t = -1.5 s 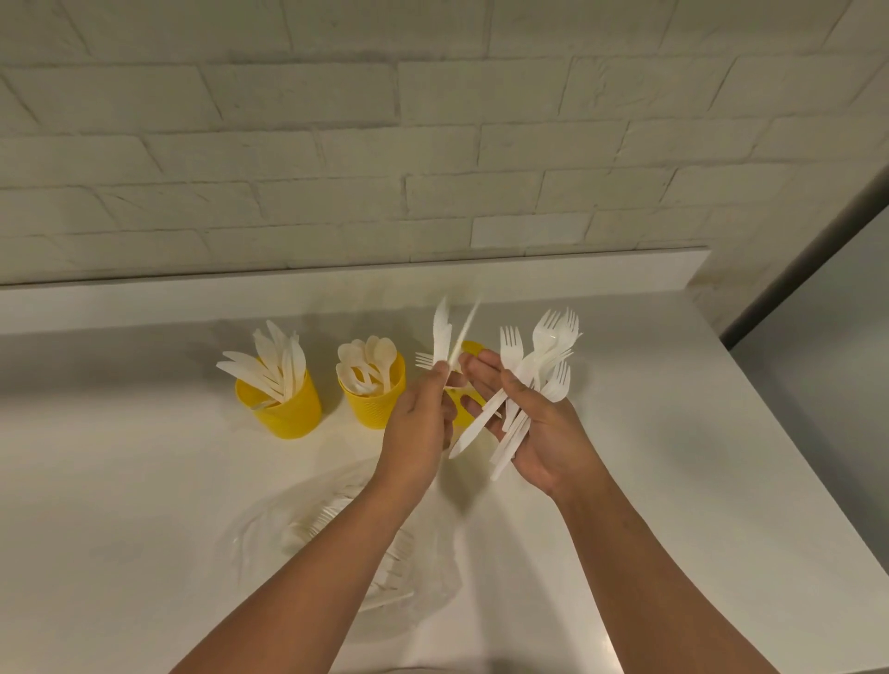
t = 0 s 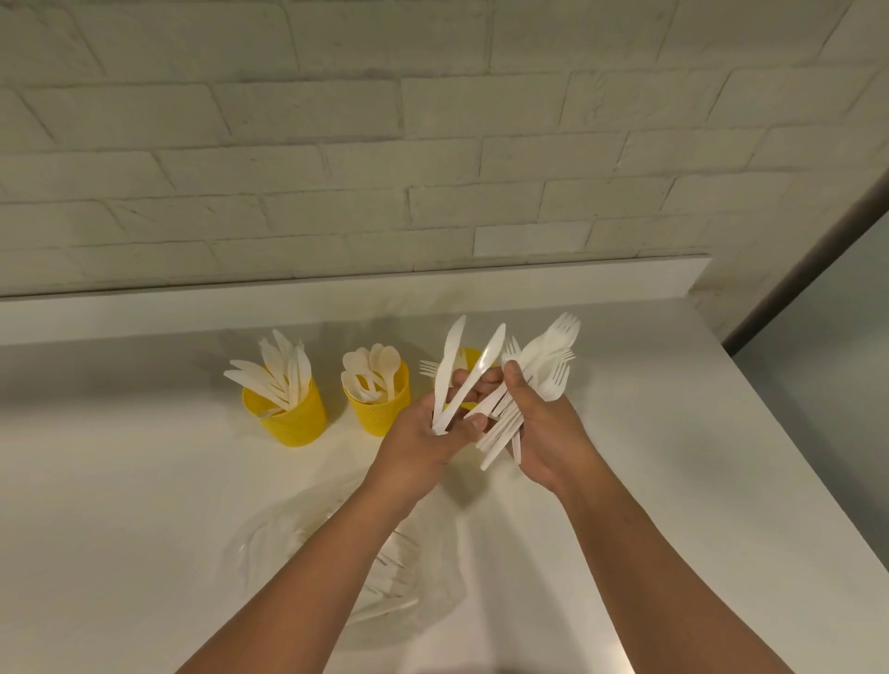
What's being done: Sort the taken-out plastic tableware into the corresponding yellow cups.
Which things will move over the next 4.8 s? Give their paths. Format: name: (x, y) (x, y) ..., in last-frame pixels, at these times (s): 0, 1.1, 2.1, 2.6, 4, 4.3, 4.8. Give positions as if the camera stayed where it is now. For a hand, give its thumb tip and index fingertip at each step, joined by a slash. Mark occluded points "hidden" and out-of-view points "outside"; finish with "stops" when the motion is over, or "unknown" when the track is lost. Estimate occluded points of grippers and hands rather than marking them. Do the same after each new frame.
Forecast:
bunch of white plastic knives: (451, 382) (442, 382) (454, 381) (416, 313) (265, 319) (213, 350) (256, 380)
bunch of white plastic forks: (531, 381) (551, 361) (513, 315) (508, 375) (455, 383) (417, 384) (409, 381)
left hand: (479, 414)/(478, 393) (455, 388)/(480, 406) (474, 385)/(480, 405) (432, 305)/(442, 331) (303, 339)/(301, 334) (244, 361)/(241, 362) (280, 391)/(262, 383)
right hand: (505, 365)/(481, 373) (515, 350)/(492, 349) (473, 329)/(488, 344) (482, 379)/(480, 399) (419, 402)/(440, 412) (387, 399)/(395, 412) (381, 391)/(383, 409)

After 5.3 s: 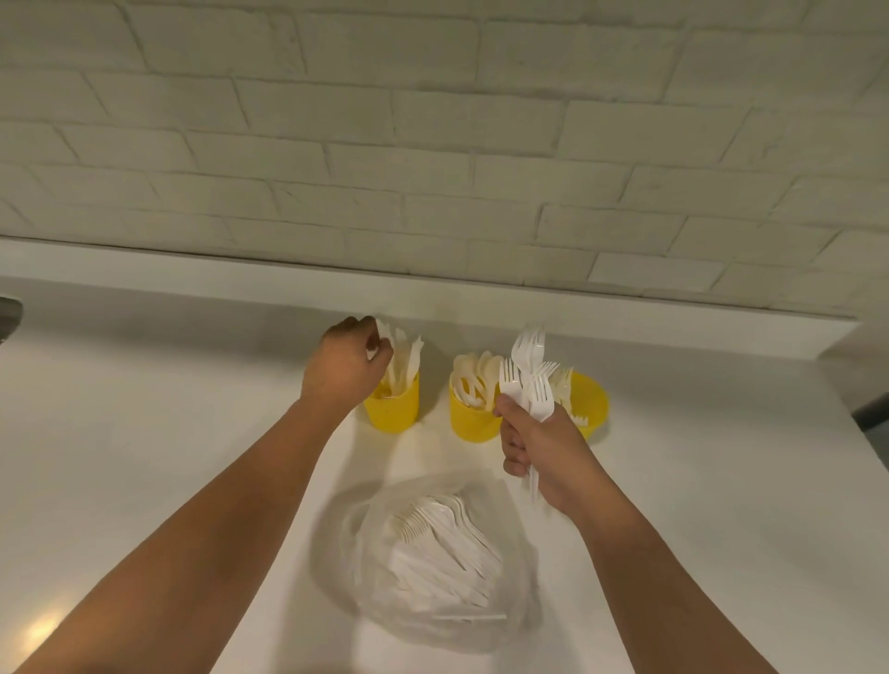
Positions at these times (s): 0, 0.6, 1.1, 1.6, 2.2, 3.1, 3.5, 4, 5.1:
bunch of white plastic forks: (531, 395) (510, 404) (529, 403) (525, 399) (659, 343) (611, 352) (596, 392) (590, 398) (573, 407)
left hand: (384, 341)/(373, 349) (494, 338)/(514, 319) (495, 358)/(499, 336) (554, 412)/(550, 396) (563, 315)/(568, 305) (564, 428)/(559, 415) (561, 427)/(557, 414) (559, 426)/(558, 411) (426, 551)/(435, 535)
right hand: (498, 399)/(498, 415) (472, 415)/(484, 442) (490, 416)/(508, 430) (491, 443)/(492, 435) (601, 330)/(628, 351) (580, 335)/(583, 356) (565, 387)/(596, 361) (588, 380)/(588, 362) (458, 532)/(450, 524)

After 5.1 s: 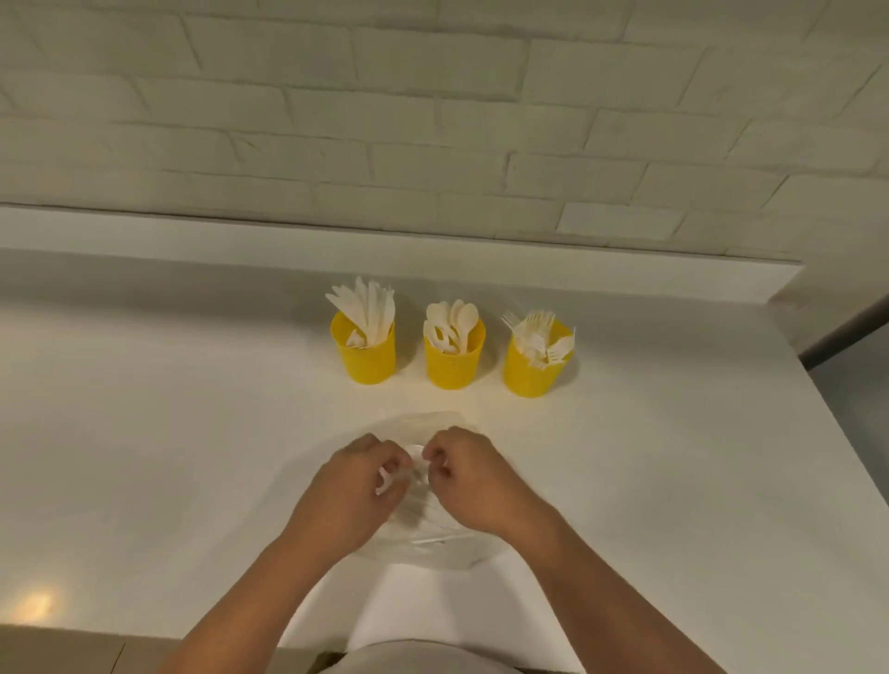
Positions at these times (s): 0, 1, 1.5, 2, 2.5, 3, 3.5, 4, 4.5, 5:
bunch of white plastic cutlery, mostly knives: hidden (417, 462) (461, 421) (486, 403) (500, 390) (524, 380) (623, 354) (624, 345) (612, 346) (545, 353)
white plastic spoon: hidden hidden (443, 408) (442, 387) (445, 375) (438, 355) (475, 294) (536, 295) (544, 295) (485, 323)
white plastic fork: hidden hidden hidden (471, 397) (479, 398) (474, 381) (522, 305) (558, 318) hidden hidden
left hand: (404, 482)/(411, 467) (395, 476)/(385, 419) (376, 396)/(396, 419) (454, 381)/(469, 397) (480, 381)/(486, 389) (469, 364)/(470, 374) (515, 287)/(507, 291) (554, 304)/(548, 310) (571, 293)/(566, 307) (514, 331)/(522, 327)
right hand: (433, 463)/(426, 458) (429, 482)/(438, 482) (453, 438)/(443, 427) (474, 407)/(455, 385) (486, 394)/(465, 376) (513, 378)/(494, 377) (595, 358)/(590, 365) (602, 351)/(595, 358) (602, 349)/(580, 349) (539, 357)/(514, 363)

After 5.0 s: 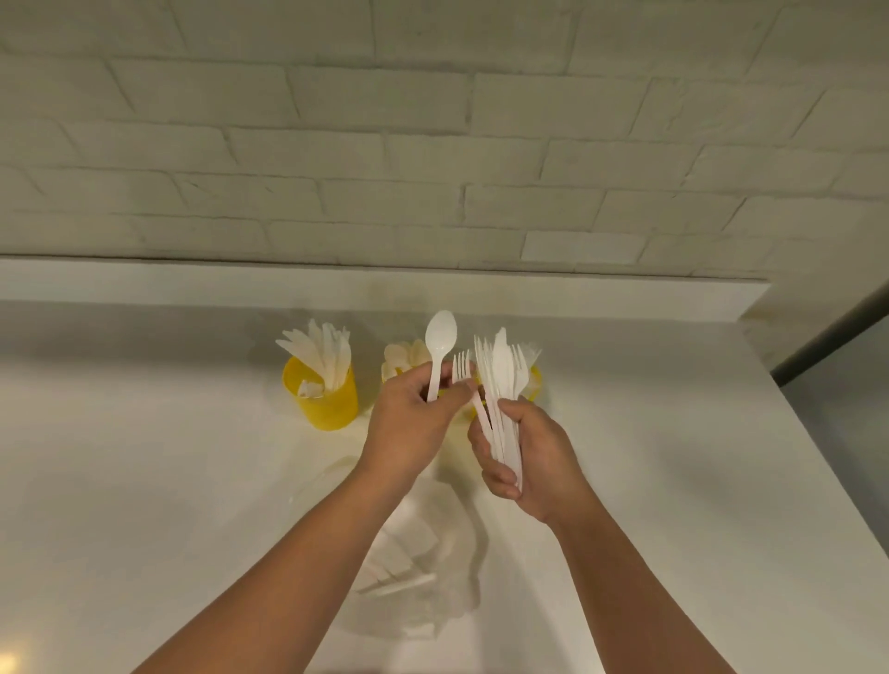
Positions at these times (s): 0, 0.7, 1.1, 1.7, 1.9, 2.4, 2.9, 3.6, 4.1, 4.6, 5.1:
bunch of white plastic cutlery, mostly knives: (503, 400) (518, 405) (578, 394) (553, 385) (512, 385) (483, 400) (443, 398) (422, 397) (427, 398) (427, 422) (368, 487)
white plastic spoon: (436, 372) (397, 371) (470, 305) (492, 369) (474, 381) (451, 382) (416, 375) (399, 374) (406, 372) (419, 385) (440, 310)
white plastic fork: (476, 399) (451, 407) (497, 334) hidden hidden hidden hidden hidden hidden hidden hidden
white plastic fork: hidden hidden hidden hidden hidden (510, 397) (538, 380) (529, 350) (518, 373) hidden hidden
left hand: (468, 379)/(476, 375) (429, 373)/(430, 381) (484, 301)/(463, 314) (550, 374)/(535, 401) (532, 379)/(517, 404) (493, 382)/(505, 401) (448, 374)/(466, 382) (428, 374)/(448, 388) (437, 375)/(457, 392) (453, 390)/(469, 415) (388, 462)/(408, 482)
right hand: (497, 405)/(470, 412) (512, 416)/(497, 412) (566, 403)/(555, 408) (559, 396)/(524, 413) (524, 392)/(489, 405) (498, 405)/(471, 407) (534, 386)/(515, 385) (525, 350)/(531, 343) (517, 378)/(521, 359) (424, 354)/(409, 336) (482, 266)/(472, 249)

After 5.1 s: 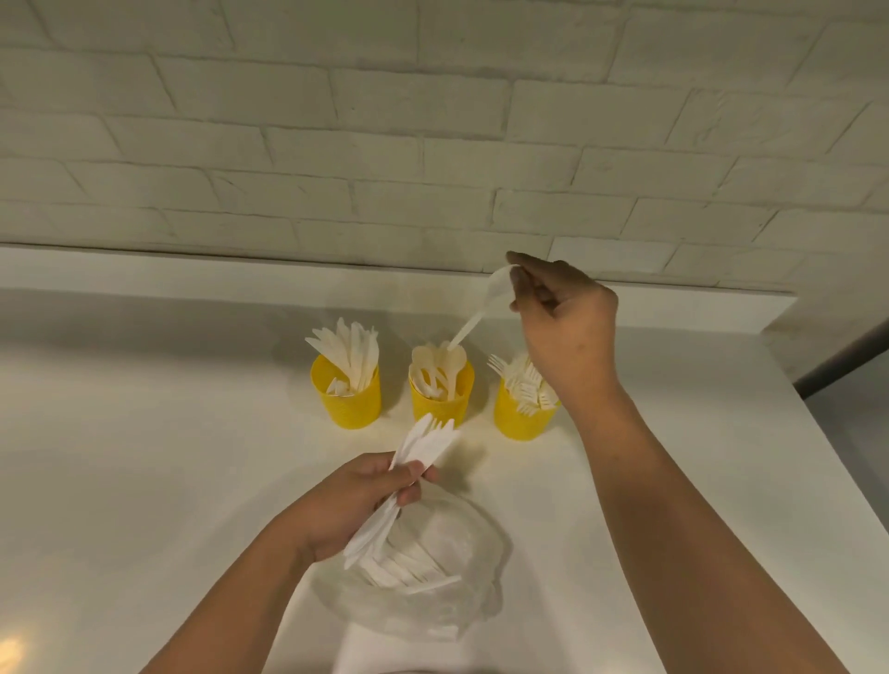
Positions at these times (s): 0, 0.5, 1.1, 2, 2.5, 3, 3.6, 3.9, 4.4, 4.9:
bunch of white plastic cutlery, mostly knives: (400, 486) (349, 438) (343, 428) (352, 438) (387, 396) (402, 394) (363, 351) (337, 295) (345, 337) (341, 353)
white plastic fork: hidden hidden hidden (404, 354) (565, 349) hidden hidden hidden hidden hidden
left hand: (421, 463)/(438, 483) (357, 417)/(385, 433) (346, 411)/(370, 442) (365, 411)/(394, 429) (392, 372)/(413, 379) (408, 371)/(431, 371) (365, 328)/(389, 312) (336, 293)/(364, 269) (346, 339)/(359, 319) (330, 341)/(327, 314)
right hand: (522, 272)/(512, 254) (448, 367)/(437, 342) (352, 380)/(346, 400) (422, 336)/(411, 340) (596, 328)/(585, 317) (557, 373)/(554, 346) (370, 362)/(370, 354) (347, 313)/(349, 313) (345, 337)/(344, 323) (354, 346)/(359, 324)

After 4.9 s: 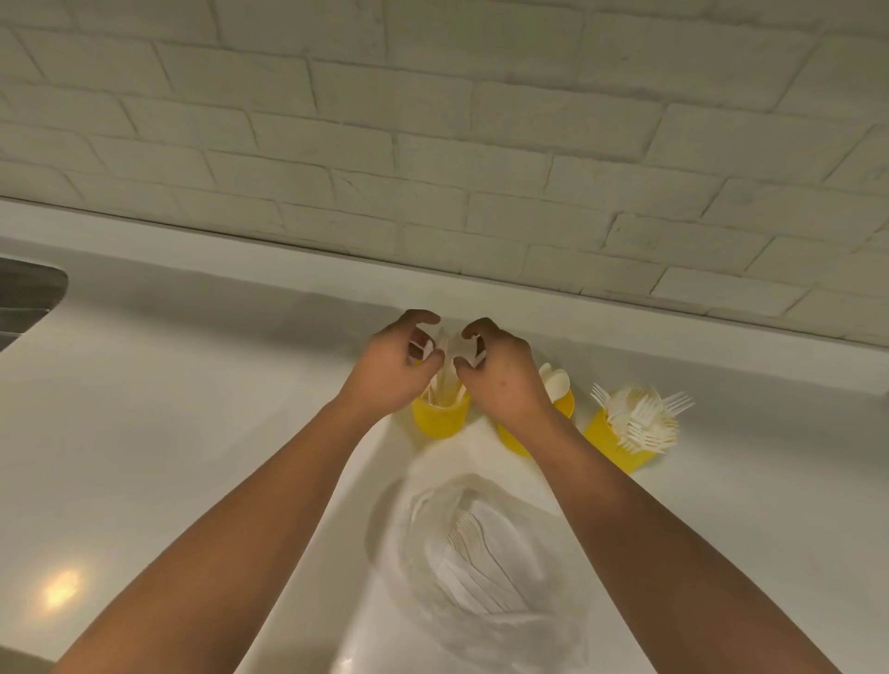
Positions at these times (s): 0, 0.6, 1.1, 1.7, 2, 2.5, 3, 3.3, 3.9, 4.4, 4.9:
bunch of white plastic cutlery, mostly spoons: hidden hidden (493, 576) (461, 570) (467, 561) (466, 561) (471, 558) (479, 572) (577, 578) (634, 543) (622, 518)
clear plastic bag of cutlery: (489, 573) (489, 573) (489, 573) (483, 573) (486, 573) (490, 572) (485, 572) (483, 574) (508, 610) stops
left hand: (440, 351)/(438, 324) (435, 360)/(433, 337) (438, 448)/(413, 406) (412, 559)/(407, 516) (410, 552)/(407, 511) (418, 553)/(421, 506) (409, 536)/(409, 498) (392, 531)/(400, 499) (511, 463)/(507, 407) (589, 486)/(552, 432) (555, 480)/(614, 510)
right hand: (460, 359)/(466, 337) (473, 363)/(460, 344) (506, 461)/(488, 457) (446, 600)/(478, 549) (464, 587)/(483, 572) (475, 591)/(480, 544) (486, 578)/(485, 550) (486, 589)/(493, 570) (539, 549)/(539, 569) (574, 530)/(580, 536) (564, 497)/(578, 470)

